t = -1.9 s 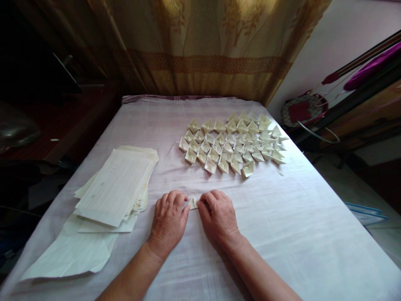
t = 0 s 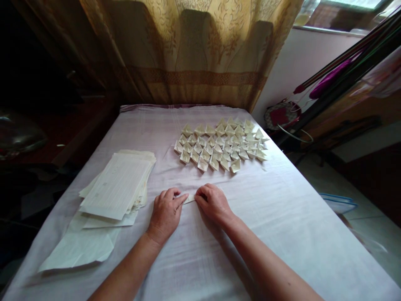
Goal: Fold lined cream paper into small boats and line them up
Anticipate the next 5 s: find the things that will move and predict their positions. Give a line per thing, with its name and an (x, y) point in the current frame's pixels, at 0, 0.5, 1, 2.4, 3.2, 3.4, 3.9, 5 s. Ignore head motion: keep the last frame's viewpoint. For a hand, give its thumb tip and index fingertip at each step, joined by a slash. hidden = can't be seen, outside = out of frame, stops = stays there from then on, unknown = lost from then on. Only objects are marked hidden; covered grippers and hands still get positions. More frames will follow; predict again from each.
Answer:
small cream paper boat: (190, 198) (189, 198) (192, 194) (189, 201) (192, 202) (192, 202) (190, 204) (191, 207)
left hand: (179, 201)/(189, 196) (180, 202)/(188, 193) (186, 199)/(188, 194) (184, 203)/(190, 194) (182, 216)/(195, 205) (183, 217)/(194, 208) (183, 216)/(194, 208) (180, 220)/(193, 212)
right hand: (197, 196)/(196, 199) (196, 196)/(195, 199) (199, 198)/(196, 193) (193, 202)/(189, 198) (198, 206)/(192, 205) (198, 206)/(191, 206) (195, 207)/(189, 207) (199, 213)/(192, 206)

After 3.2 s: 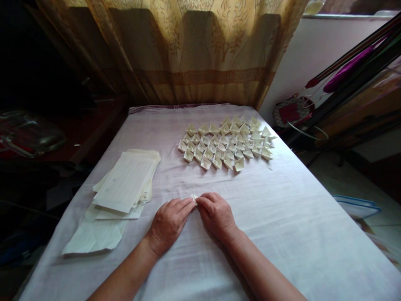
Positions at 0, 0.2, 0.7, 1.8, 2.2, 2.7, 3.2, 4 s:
left hand: (184, 212)/(196, 202) (185, 213)/(195, 205) (186, 213)/(196, 205) (183, 216)/(195, 209) (177, 215)/(192, 209) (180, 214)/(191, 207) (189, 205)/(192, 202) (190, 194)/(190, 192)
right hand: (200, 203)/(194, 203) (199, 203)/(193, 203) (197, 204)/(191, 204) (201, 210)/(194, 203) (199, 214)/(194, 208) (201, 217)/(194, 210) (199, 217)/(192, 209) (195, 195)/(192, 197)

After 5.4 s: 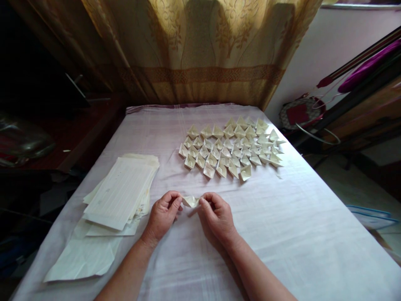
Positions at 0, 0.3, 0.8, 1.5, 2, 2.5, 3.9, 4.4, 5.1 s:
left hand: (183, 199)/(181, 201) (180, 201)/(180, 203) (189, 209)/(188, 210) (188, 201)/(186, 203) (185, 201)/(186, 199) (182, 201)/(185, 200) (181, 203)/(185, 200) (188, 204)/(186, 200) (183, 212)/(187, 213)
right hand: (202, 201)/(201, 206) (204, 202)/(202, 206) (203, 203)/(201, 205) (205, 202)/(201, 199) (198, 203)/(195, 205) (193, 203)/(195, 204) (197, 204)/(196, 204) (194, 204)/(196, 203) (202, 209)/(198, 209)

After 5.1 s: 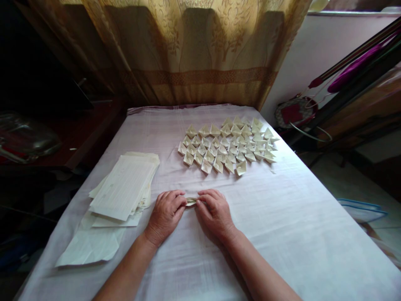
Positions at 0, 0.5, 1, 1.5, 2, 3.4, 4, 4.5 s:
small cream paper boat: (190, 201) (187, 202) (187, 203) (188, 202) (191, 202) (195, 170) stops
left hand: (182, 204)/(185, 205) (189, 208)/(192, 205) (187, 210)/(190, 210) (180, 211)/(188, 211) (179, 208)/(188, 205) (174, 201)/(181, 191) (167, 197)/(172, 192) (137, 194)/(135, 187)
right hand: (199, 201)/(197, 202) (196, 203)/(194, 207) (196, 203)/(195, 205) (197, 200)/(195, 202) (198, 197)/(196, 201) (199, 177)/(198, 175) (203, 194)/(200, 196) (204, 194)/(200, 197)

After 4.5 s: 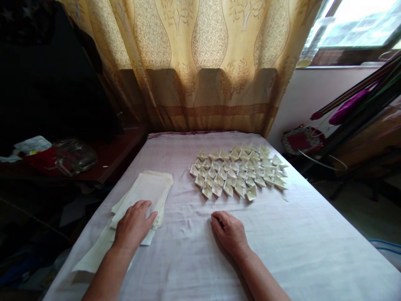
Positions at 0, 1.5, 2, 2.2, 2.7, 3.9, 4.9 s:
lined cream paper sheet: (139, 196) (199, 217) (196, 218) (201, 226) stops
left hand: (152, 211)/(150, 205) (184, 228)/(196, 224) (185, 241)/(199, 236) (188, 240)/(196, 239) (190, 233)/(194, 218) (205, 248)/(210, 232) (205, 248)/(210, 232)
right hand: (215, 217)/(212, 220) (225, 231)/(215, 223) (224, 241)/(211, 231) (228, 241)/(216, 237) (217, 229)/(214, 217) (216, 226)/(212, 225) (216, 226)/(212, 225)

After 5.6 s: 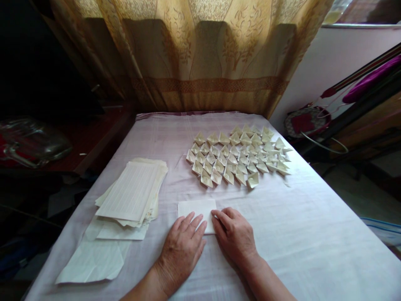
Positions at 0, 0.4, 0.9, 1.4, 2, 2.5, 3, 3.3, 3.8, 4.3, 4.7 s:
lined cream paper sheet: (197, 215) (198, 216) (197, 215) (199, 216) (199, 217) (198, 217) (198, 217) (198, 220) (199, 216) (198, 222) (197, 227)
left hand: (204, 240)/(209, 224) (204, 239)/(208, 223) (204, 239)/(208, 224) (204, 238)/(208, 224) (203, 250)/(211, 231) (189, 255)/(199, 235) (173, 256)/(181, 240) (183, 236)/(183, 237) (191, 236)/(187, 239) (181, 236)/(194, 230) (187, 233)/(189, 217)
right hand: (216, 217)/(211, 215) (216, 217)/(211, 215) (211, 221)/(211, 215) (224, 226)/(221, 215) (218, 246)/(208, 234) (219, 245)/(209, 236) (221, 245)/(211, 237) (222, 243)/(214, 237) (203, 232)/(199, 236) (219, 238)/(209, 235) (214, 226)/(215, 233)

